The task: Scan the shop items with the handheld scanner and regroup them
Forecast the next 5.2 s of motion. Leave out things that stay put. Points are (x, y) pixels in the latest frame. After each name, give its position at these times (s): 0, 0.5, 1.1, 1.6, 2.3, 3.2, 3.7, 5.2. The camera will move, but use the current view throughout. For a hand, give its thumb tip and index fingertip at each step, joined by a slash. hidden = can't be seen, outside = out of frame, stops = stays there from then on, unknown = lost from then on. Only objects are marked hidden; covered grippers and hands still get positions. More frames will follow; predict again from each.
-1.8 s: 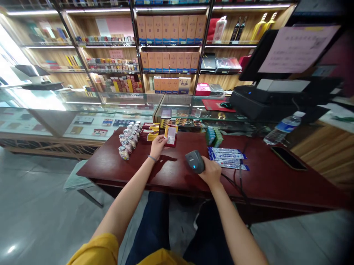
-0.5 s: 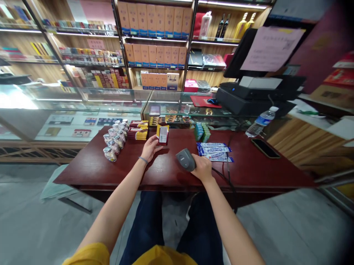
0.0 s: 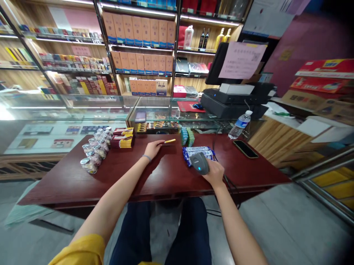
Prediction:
gray handheld barcode scanner: (200, 163) (201, 165) (201, 164) (180, 165) (171, 165) (168, 167) (167, 169) (200, 163)
yellow and maroon snack packet: (168, 141) (175, 136) (175, 136) (170, 138) (170, 138) (170, 138) (170, 138) hidden
yellow and maroon snack packet: hidden hidden hidden hidden (124, 143) (146, 142) (147, 144) (175, 136)
left hand: (162, 145)/(165, 141) (169, 142)/(173, 139) (168, 143)/(173, 138) (132, 146)/(135, 140) (120, 145)/(125, 140) (144, 148)/(146, 144) (144, 148)/(145, 145) (170, 141)/(176, 138)
right hand: (201, 166)/(202, 159) (204, 167)/(204, 159) (203, 167)/(204, 159) (183, 167)/(183, 160) (176, 167)/(175, 160) (172, 169)/(172, 161) (172, 171)/(171, 163) (202, 165)/(202, 158)

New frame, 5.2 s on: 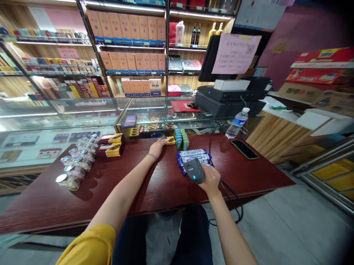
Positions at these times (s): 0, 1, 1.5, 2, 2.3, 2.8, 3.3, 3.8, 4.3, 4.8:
gray handheld barcode scanner: (195, 171) (175, 169) (158, 176) (158, 175) (159, 174) (158, 175) (157, 177) (176, 170) (192, 170) (192, 170)
yellow and maroon snack packet: hidden hidden hidden (111, 148) (111, 144) (133, 147) (133, 148) (135, 147) (156, 137) (169, 139)
left hand: (163, 145)/(169, 141) (123, 158)/(127, 156) (108, 157)/(111, 148) (108, 155)/(114, 148) (111, 148)/(110, 144) (130, 151)/(131, 148) (131, 152)/(131, 147) (133, 152)/(135, 147) (154, 142)/(155, 137) (165, 145)/(169, 142)
right hand: (197, 173)/(198, 165) (176, 172)/(178, 164) (163, 177)/(162, 170) (163, 177)/(161, 169) (163, 177)/(163, 168) (161, 177)/(162, 168) (161, 180)/(161, 172) (178, 173)/(179, 165) (194, 173)/(195, 165) (194, 172)/(196, 165)

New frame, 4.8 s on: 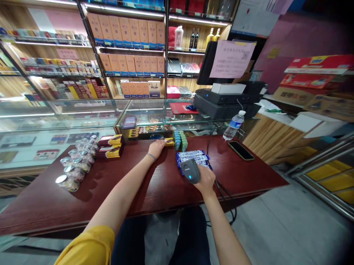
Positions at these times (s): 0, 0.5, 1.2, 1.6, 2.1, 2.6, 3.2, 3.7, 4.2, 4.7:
gray handheld barcode scanner: (190, 171) (191, 170) (191, 170) (186, 170) (160, 169) (153, 177) (155, 175) (158, 175) (169, 170) (171, 169)
yellow and maroon snack packet: hidden hidden (112, 151) (113, 153) (135, 155) (132, 155) (135, 154) (159, 153) (165, 151) (162, 152)
left hand: (164, 146)/(168, 143) (164, 145)/(168, 141) (107, 157)/(113, 148) (109, 158)/(113, 154) (130, 158)/(132, 152) (129, 159)/(131, 152) (132, 158)/(133, 153) (154, 157)/(160, 153) (158, 157)/(166, 153) (155, 158)/(166, 152)
right hand: (192, 172)/(194, 166) (192, 172)/(194, 165) (191, 171)/(194, 165) (188, 173)/(189, 166) (164, 173)/(164, 164) (157, 180)/(157, 171) (158, 179)/(158, 170) (161, 177)/(163, 169) (169, 172)/(172, 165) (170, 170)/(175, 164)

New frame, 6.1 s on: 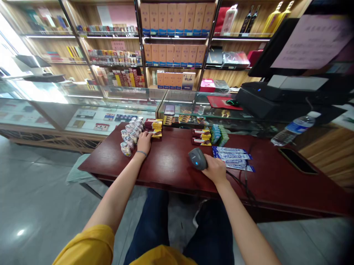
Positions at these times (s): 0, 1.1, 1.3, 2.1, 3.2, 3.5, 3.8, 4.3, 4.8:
gray handheld barcode scanner: (197, 159) (207, 153) (206, 153) (205, 160) (213, 158) (217, 157) stops
yellow and maroon snack packet: (154, 135) (184, 140) (184, 140) (179, 138) (184, 134) (196, 140) (200, 141) stops
left hand: (150, 137)/(154, 134) (178, 141)/(179, 138) (178, 141)/(180, 139) (175, 139)/(176, 136) (181, 139)/(181, 134) (189, 145)/(192, 141) (194, 146)/(199, 143) (198, 145)/(204, 143) (168, 140)/(172, 133)
right hand: (201, 163)/(203, 155) (211, 160)/(212, 152) (211, 159)/(211, 151) (209, 164)/(208, 156) (216, 162)/(218, 154) (221, 161)/(223, 154) stops

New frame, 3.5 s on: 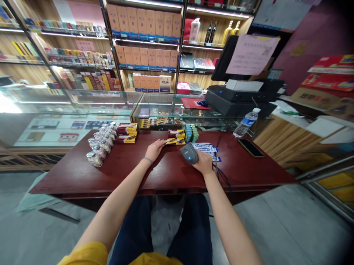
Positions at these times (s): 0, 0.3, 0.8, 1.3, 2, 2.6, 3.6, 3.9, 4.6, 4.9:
gray handheld barcode scanner: (189, 154) (189, 154) (189, 153) (188, 153) (183, 157) (185, 155) (177, 165) (179, 164) (199, 154) (202, 156)
yellow and maroon snack packet: (170, 141) (175, 141) (178, 141) (176, 141) (176, 141) (176, 141) (176, 141) (176, 141) (176, 141) hidden
yellow and maroon snack packet: hidden hidden hidden hidden (130, 140) (141, 133) (150, 136) (150, 136) (164, 135) (176, 138)
left hand: (164, 146)/(167, 142) (169, 147)/(173, 143) (173, 145)/(178, 142) (143, 143)/(146, 136) (126, 143)/(130, 140) (141, 139)/(141, 136) (150, 142)/(152, 138) (150, 142)/(151, 139) (163, 141)/(162, 136) (170, 144)/(173, 139)
right hand: (192, 158)/(194, 151) (191, 157)/(193, 151) (192, 157)/(193, 151) (191, 157)/(192, 151) (186, 159)/(187, 153) (188, 159)/(188, 151) (181, 168)/(180, 160) (184, 166)/(183, 158) (202, 160)/(204, 153) (205, 161)/(207, 154)

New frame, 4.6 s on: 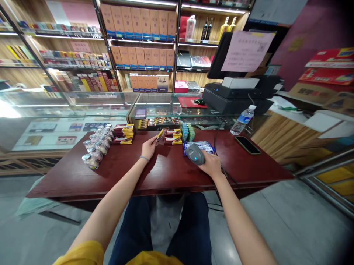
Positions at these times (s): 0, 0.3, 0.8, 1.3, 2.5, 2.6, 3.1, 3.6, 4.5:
gray handheld barcode scanner: (195, 154) (198, 155) (195, 151) (187, 151) (169, 149) (168, 150) (163, 156) (160, 157) (184, 149)
yellow and maroon snack packet: (160, 135) (172, 138) (175, 140) (172, 140) stops
yellow and maroon snack packet: hidden hidden hidden (123, 140) (141, 142) (145, 142) (138, 140) (138, 141) (157, 128)
left hand: (159, 142)/(158, 136) (166, 144)/(169, 139) (169, 146)/(173, 139) (129, 147)/(130, 137) (134, 141)/(138, 142) (140, 141)/(143, 142) (141, 144)/(140, 142) (143, 144)/(140, 140) (155, 132)/(155, 128)
right hand: (198, 160)/(199, 152) (201, 160)/(202, 153) (196, 159)/(199, 151) (186, 157)/(191, 150) (168, 156)/(171, 150) (168, 157)/(171, 150) (163, 163)/(167, 156) (160, 163)/(165, 157) (183, 155)/(187, 150)

